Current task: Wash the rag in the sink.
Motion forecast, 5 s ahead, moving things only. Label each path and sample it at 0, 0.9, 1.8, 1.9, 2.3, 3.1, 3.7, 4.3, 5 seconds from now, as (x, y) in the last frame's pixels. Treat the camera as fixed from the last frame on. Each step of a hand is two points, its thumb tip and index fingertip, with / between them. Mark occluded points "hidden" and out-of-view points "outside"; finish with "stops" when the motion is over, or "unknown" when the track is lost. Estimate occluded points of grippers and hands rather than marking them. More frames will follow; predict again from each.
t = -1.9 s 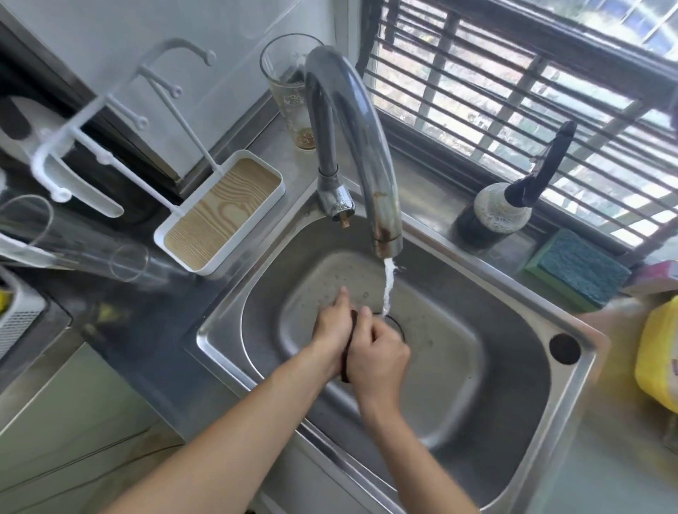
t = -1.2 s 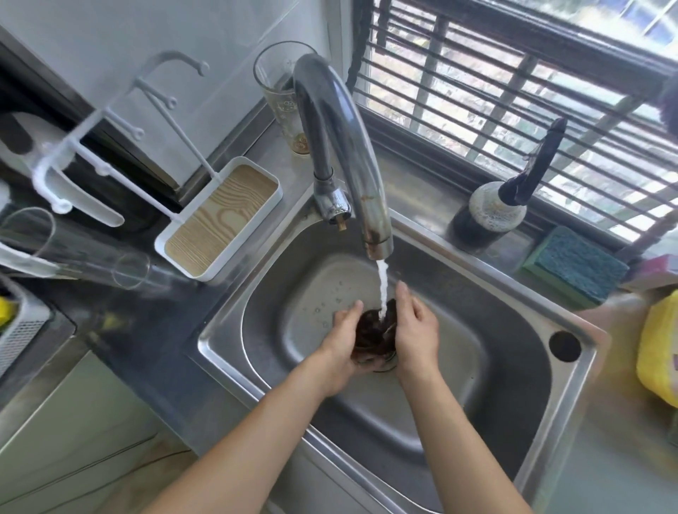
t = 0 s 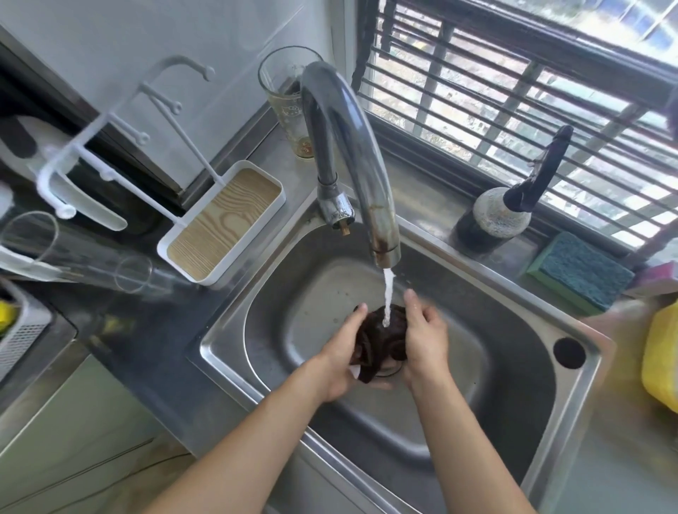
dark brown rag: (380, 339) (371, 354) (371, 337) (366, 340) (377, 349) (368, 346) (378, 322) (388, 326) (370, 319)
left hand: (375, 305)/(392, 324) (363, 301)/(376, 327) (350, 303)/(359, 309) (345, 300)/(368, 322) (379, 307)/(380, 330) (362, 300)/(370, 315) (354, 220)/(369, 239) (345, 218)/(360, 227) (350, 299)/(347, 304)
right hand: (402, 290)/(399, 310) (385, 305)/(373, 329) (386, 310)/(396, 320) (367, 318)/(374, 337) (393, 308)/(381, 327) (380, 304)/(376, 331) (364, 307)/(385, 296) (361, 332)/(385, 315) (364, 349)/(377, 302)

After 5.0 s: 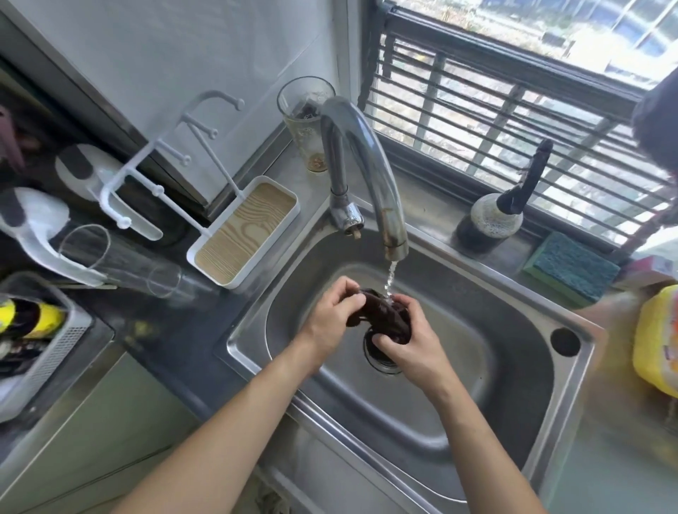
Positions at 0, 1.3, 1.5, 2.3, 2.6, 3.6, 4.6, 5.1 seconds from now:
dark brown rag: (381, 315) (356, 312) (382, 322) (385, 322) (378, 322) (369, 351) (381, 355) (374, 355)
left hand: (362, 297)/(360, 302) (311, 278)/(308, 277) (341, 325)/(353, 286) (402, 342)/(395, 320) (364, 344)/(371, 327) (352, 340)/(350, 339) (373, 351)/(366, 348) (359, 336)/(365, 335)
right hand: (377, 342)/(387, 300) (392, 336)/(394, 303) (390, 321)/(379, 300) (401, 316)/(403, 297) (395, 327)/(395, 313) (361, 369)/(372, 364) (370, 342)/(389, 353) (361, 383)/(375, 378)

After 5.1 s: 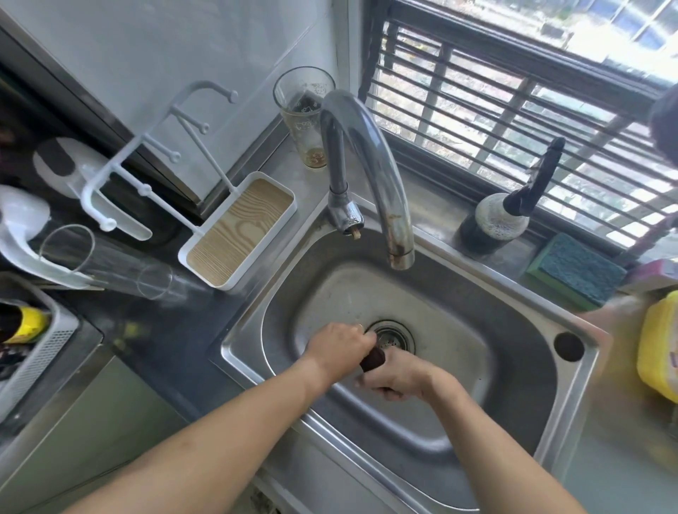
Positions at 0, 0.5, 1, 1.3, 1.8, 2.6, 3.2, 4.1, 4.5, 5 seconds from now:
dark brown rag: (373, 358) (371, 360) (380, 363) (381, 358) (380, 335) (394, 347) (416, 335) (420, 305) (414, 374) (397, 339)
left hand: (357, 338)/(363, 337) (359, 367)/(354, 371) (383, 385)/(377, 385) (388, 385)/(378, 376) (360, 341)/(348, 314) (373, 353)/(365, 340) (416, 360)/(396, 360) (432, 303)/(424, 301) (391, 278)/(412, 311) (366, 306)/(370, 319)
right hand: (359, 388)/(373, 383) (378, 362)/(380, 356) (388, 355)/(390, 344) (399, 377)/(404, 357) (370, 357)/(385, 336) (435, 331)/(423, 336) (435, 310)/(430, 312) (454, 302)/(398, 310) (449, 302)/(400, 304) (442, 330)/(442, 315)

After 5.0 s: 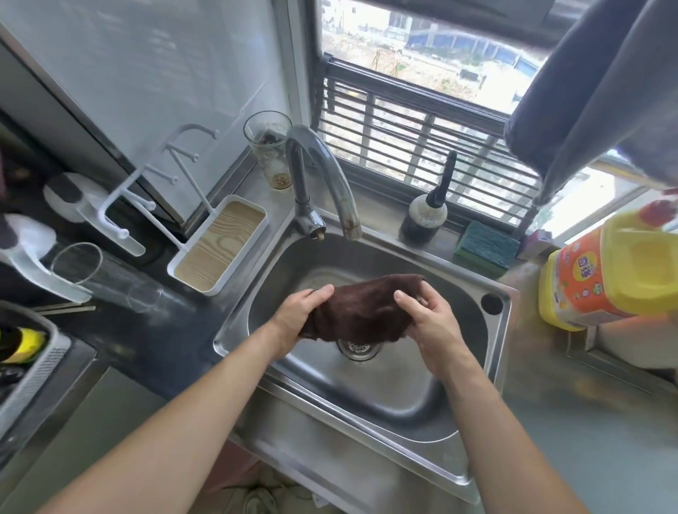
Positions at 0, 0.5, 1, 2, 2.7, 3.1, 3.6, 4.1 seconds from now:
dark brown rag: (362, 311) (364, 328) (355, 328) (348, 311) (364, 329) (390, 324) (543, 374) (566, 378)
left hand: (335, 288)/(340, 302) (320, 309)/(301, 293) (297, 321)/(312, 308) (343, 304)/(346, 307) (354, 348)/(344, 288) (375, 319)/(366, 310) (518, 334)/(505, 340) (526, 365)/(544, 336)
right hand: (394, 296)/(393, 284) (419, 292)/(436, 295) (399, 349)/(397, 325) (389, 328)/(391, 311) (371, 330)/(389, 301) (404, 322)/(418, 326) (580, 363)/(585, 379) (600, 392)/(623, 391)

